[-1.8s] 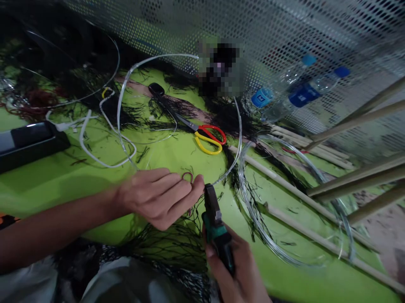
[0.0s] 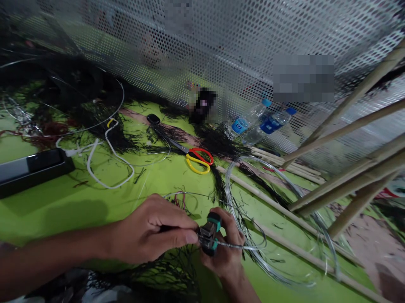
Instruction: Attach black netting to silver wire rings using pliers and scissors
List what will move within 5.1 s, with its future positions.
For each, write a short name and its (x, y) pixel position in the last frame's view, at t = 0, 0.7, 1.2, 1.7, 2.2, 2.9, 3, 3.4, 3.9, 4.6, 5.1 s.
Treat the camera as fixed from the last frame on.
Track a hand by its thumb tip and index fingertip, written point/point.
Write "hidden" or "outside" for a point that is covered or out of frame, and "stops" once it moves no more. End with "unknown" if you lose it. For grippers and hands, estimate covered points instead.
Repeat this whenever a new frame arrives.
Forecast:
green-handled pliers: (209, 234) (204, 237) (203, 242) (200, 235) (218, 215) (210, 222) (210, 222) (229, 229) (235, 219) (225, 222) (226, 224)
silver wire ring: (209, 221) (197, 201) (193, 182) (185, 174) (184, 180) (187, 177) (187, 177) (183, 175) (182, 178) (179, 182) (177, 184)
piece of black netting: (161, 274) (158, 280) (156, 276) (157, 267) (163, 258) (173, 235) (173, 235) (174, 234) (168, 248) (173, 246) (172, 249)
left hand: (198, 236)/(187, 248) (194, 223)/(192, 224) (190, 224)/(191, 219) (186, 208)/(188, 205) (189, 198)/(188, 197) (189, 200)/(191, 208) (188, 201)/(190, 207) (187, 196)/(189, 196) (186, 200)/(189, 203) (188, 205)/(189, 206) (189, 207)/(184, 215)
right hand: (204, 236)/(203, 232) (197, 241)/(194, 230) (198, 247)/(193, 238) (195, 244)/(188, 234) (216, 226)/(225, 243) (211, 229)/(211, 232) (212, 229)/(212, 232) (224, 238)/(228, 248) (241, 224)/(249, 235) (235, 221)/(236, 230) (235, 219)/(234, 227)

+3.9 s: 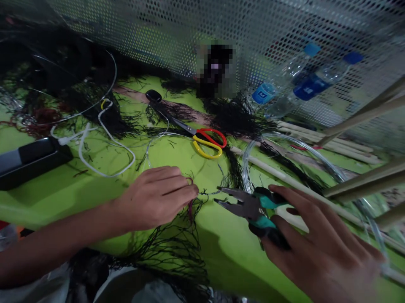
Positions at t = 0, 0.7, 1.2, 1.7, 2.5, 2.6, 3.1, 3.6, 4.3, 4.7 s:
green-handled pliers: (256, 210) (241, 212) (243, 214) (239, 208) (289, 217) (332, 225) (268, 250) (260, 242) (257, 246) (251, 242)
silver wire ring: (187, 164) (183, 169) (183, 171) (187, 170) (189, 188) (184, 189) (180, 197) (181, 203) (190, 196) (184, 190)
piece of black netting: (171, 248) (176, 247) (175, 250) (175, 261) (203, 277) (212, 281) (203, 298) (203, 299) (220, 288) (216, 296)
left hand: (192, 191)/(196, 194) (195, 197)/(196, 198) (196, 199)/(191, 208) (194, 193)/(205, 188) (223, 161)/(230, 169) (218, 155)/(222, 159) (218, 200)/(230, 182) (231, 226)/(220, 208) (240, 213)/(224, 207) (247, 221)/(222, 210)
right hand: (264, 217)/(274, 231) (255, 212)/(256, 222) (255, 209)/(253, 218) (254, 202)/(250, 203) (300, 226)/(300, 237) (311, 236)/(315, 246) (252, 275)/(242, 268) (253, 270)/(239, 263) (250, 259)/(252, 269) (244, 250)/(241, 246)

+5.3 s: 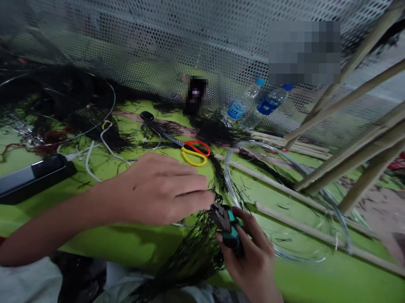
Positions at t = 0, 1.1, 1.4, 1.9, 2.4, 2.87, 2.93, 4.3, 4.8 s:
green-handled pliers: (228, 227) (248, 227) (282, 206) (242, 194) (248, 192) (242, 194) (241, 193) hidden (288, 178)
silver wire ring: (174, 187) (175, 190) (187, 217) (215, 265) (228, 256) (233, 262) (233, 262) (250, 276) (250, 236)
piece of black netting: (193, 251) (202, 246) (212, 254) (202, 256) (202, 250) (201, 256) (201, 256) (201, 257) (196, 243)
left hand: (208, 196)/(202, 197) (199, 195)/(196, 191) (204, 194)/(199, 194) (218, 196)/(211, 200) (221, 189)/(211, 199) (224, 204)/(206, 211) (223, 205)/(205, 213) (220, 190)/(209, 202) (203, 172)/(205, 185)
right hand: (223, 231)/(223, 228) (235, 231)/(236, 227) (259, 208)/(265, 212) (240, 193)/(239, 198) (238, 188)/(240, 193) (240, 190)/(236, 194) (240, 190)/(236, 194) unknown

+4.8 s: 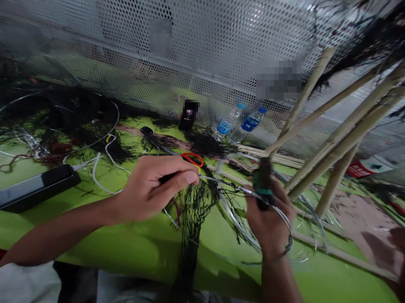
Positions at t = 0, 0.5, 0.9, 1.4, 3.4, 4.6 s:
green-handled pliers: (263, 183) (247, 251) (205, 221) (207, 212) (205, 204) (239, 198)
silver wire ring: (228, 215) (202, 173) (205, 202) (216, 210) (210, 209) (106, 247)
piece of black netting: (193, 223) (189, 219) (164, 184) (164, 185) (177, 194) (177, 246)
left hand: (197, 174)/(198, 184) (186, 172)/(191, 174) (197, 202)/(203, 207) (193, 205)/(202, 210) (204, 208)/(206, 206) (158, 175)/(124, 174)
right hand: (242, 183)/(245, 179) (243, 277)/(232, 245) (191, 219)/(189, 216) (193, 213)/(189, 204) (192, 201)/(194, 184) (229, 193)/(230, 203)

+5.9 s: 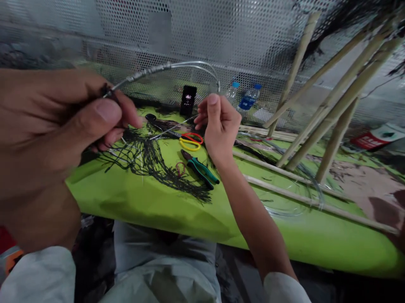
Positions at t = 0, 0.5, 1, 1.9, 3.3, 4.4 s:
silver wire ring: (161, 105) (180, 112) (231, 132) (183, 143) (177, 144) hidden
piece of black netting: hidden hidden hidden (184, 206) (180, 182) hidden
right hand: (215, 92)/(199, 111) (165, 190)/(157, 178) (178, 186)/(171, 194) (189, 174)/(178, 189) (193, 170)/(192, 170) (200, 167)/(200, 159)

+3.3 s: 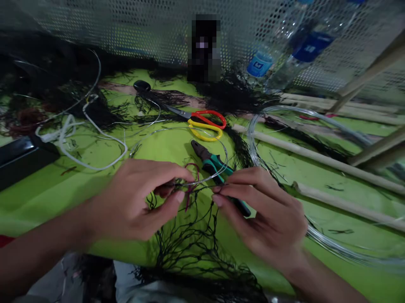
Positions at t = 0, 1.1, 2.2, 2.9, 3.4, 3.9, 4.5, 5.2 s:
green-handled pliers: (216, 169) (216, 169) (216, 169) (216, 169) (227, 173) (270, 160) (241, 184) (224, 192)
silver wire ring: (180, 157) hidden (166, 164) (162, 166) (159, 179) stops
piece of black netting: (190, 240) hidden (170, 244) (168, 241) (166, 250) stops
short piece of thin wire: hidden hidden hidden (202, 126) (196, 178) (200, 165) (189, 184) (191, 187)
right hand: (216, 192)/(215, 196) (224, 176)/(223, 160) (200, 185)/(198, 180) (195, 187)/(191, 182) (222, 179)/(240, 182) (267, 198)/(231, 159) (244, 213)/(228, 176) (236, 215)/(223, 197)

